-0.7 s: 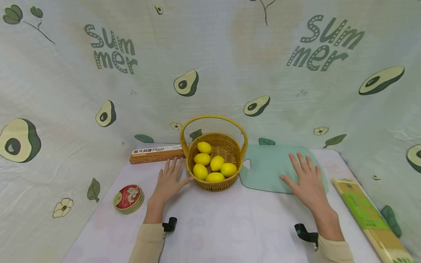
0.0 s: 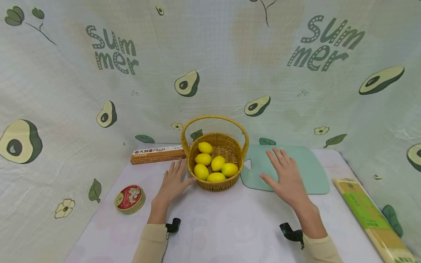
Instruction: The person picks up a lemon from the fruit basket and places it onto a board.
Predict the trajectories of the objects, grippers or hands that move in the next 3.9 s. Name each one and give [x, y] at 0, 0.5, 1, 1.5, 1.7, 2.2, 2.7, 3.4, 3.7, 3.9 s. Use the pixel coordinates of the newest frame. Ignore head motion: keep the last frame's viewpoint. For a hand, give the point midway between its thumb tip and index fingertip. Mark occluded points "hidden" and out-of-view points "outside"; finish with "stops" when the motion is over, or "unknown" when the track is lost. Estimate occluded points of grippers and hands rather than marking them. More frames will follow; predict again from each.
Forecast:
yellow lemon: [230, 169] [230, 169] [230, 169] [230, 169] [230, 169] [226, 168] [225, 168] [224, 166] [231, 161] [236, 159]
right hand: [267, 164] [250, 167] [237, 167] [228, 167] [226, 166] [226, 167] [228, 167] [225, 166] [231, 161] [237, 159]

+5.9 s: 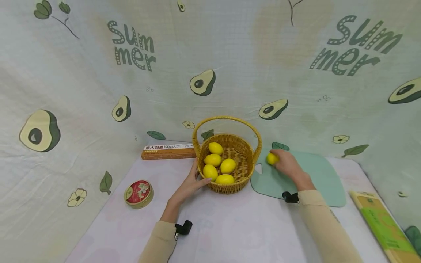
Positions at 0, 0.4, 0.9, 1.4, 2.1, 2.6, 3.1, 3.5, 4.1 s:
right hand: [276, 158] [277, 158] [279, 157] [276, 160] [250, 169] [236, 166] [232, 166] [229, 166] [228, 168]

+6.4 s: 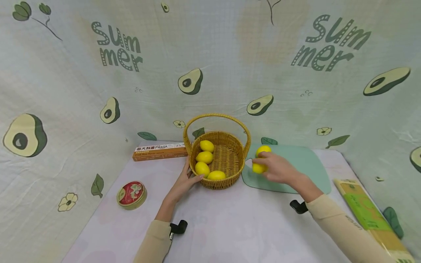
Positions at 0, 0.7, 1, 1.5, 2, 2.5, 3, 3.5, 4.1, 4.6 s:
yellow lemon: [259, 167] [276, 163] [279, 157] [278, 153] stops
right hand: [261, 169] [280, 163] [284, 158] [284, 153] [283, 152] [281, 150] [274, 152] [258, 165] [234, 168] [220, 170]

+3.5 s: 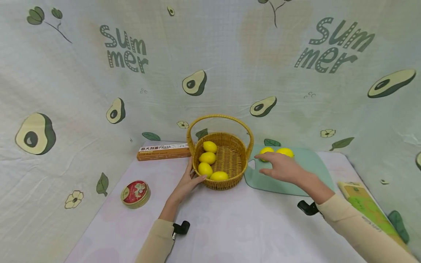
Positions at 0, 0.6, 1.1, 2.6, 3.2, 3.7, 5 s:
yellow lemon: [219, 176] [219, 176] [219, 176] [219, 171] [224, 168] [230, 168] [259, 169]
right hand: [260, 166] [237, 169] [223, 171] [218, 175] [223, 170] [229, 169] [259, 170]

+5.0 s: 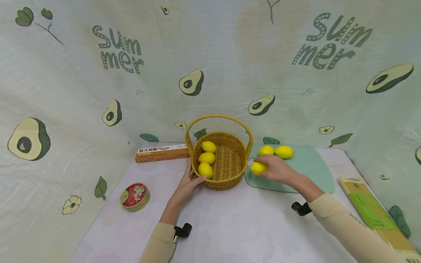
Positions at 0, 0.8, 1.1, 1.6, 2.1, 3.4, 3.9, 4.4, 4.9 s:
right hand: [259, 169] [266, 166] [267, 165] [266, 164] [269, 163] [232, 168] [218, 170] [209, 170] [206, 174]

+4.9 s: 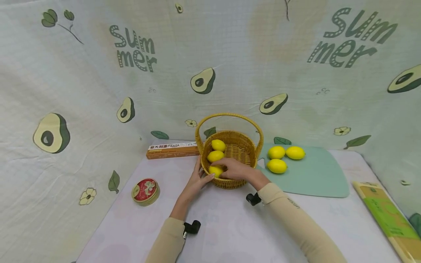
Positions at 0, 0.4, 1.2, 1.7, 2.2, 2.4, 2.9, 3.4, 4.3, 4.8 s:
yellow lemon: [216, 170] [220, 172] [231, 168] [242, 164] [255, 161] [264, 161] [283, 163] [297, 164] stops
right hand: [216, 173] [218, 175] [232, 169] [244, 165] [257, 163] [265, 163] [286, 164] [301, 166] stops

